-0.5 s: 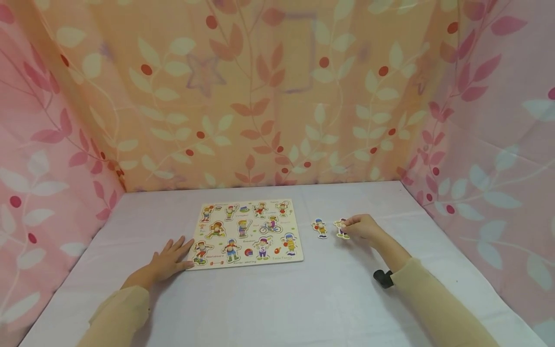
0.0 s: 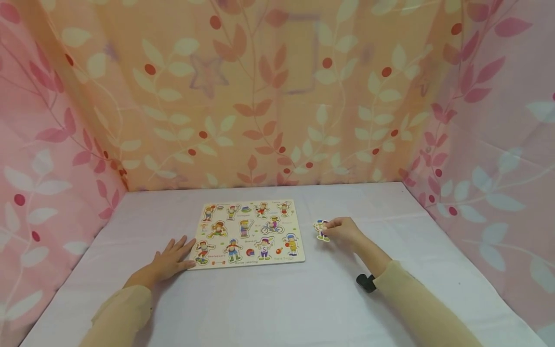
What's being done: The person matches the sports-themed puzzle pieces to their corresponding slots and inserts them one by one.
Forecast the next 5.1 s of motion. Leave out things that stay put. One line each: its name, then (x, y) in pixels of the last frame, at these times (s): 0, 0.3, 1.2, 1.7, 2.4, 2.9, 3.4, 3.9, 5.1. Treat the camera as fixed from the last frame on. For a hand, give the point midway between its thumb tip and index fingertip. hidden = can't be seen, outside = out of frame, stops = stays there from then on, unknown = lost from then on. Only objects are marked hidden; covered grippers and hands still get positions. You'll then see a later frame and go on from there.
puzzle piece of child in purple cap: (323, 231) (311, 233) (275, 244) (266, 249) stops
right hand: (323, 234) (312, 234) (273, 246) (266, 248) (262, 250) (278, 236) (301, 222) (316, 220) (321, 230)

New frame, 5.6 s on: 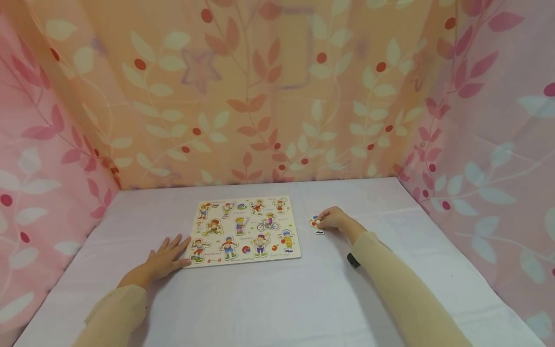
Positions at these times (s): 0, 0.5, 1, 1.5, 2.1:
basketball player puzzle piece with blue cap: (318, 225) (316, 228) (300, 234) (290, 240) (288, 241)
right hand: (317, 227) (315, 229) (299, 235) (289, 240) (286, 242)

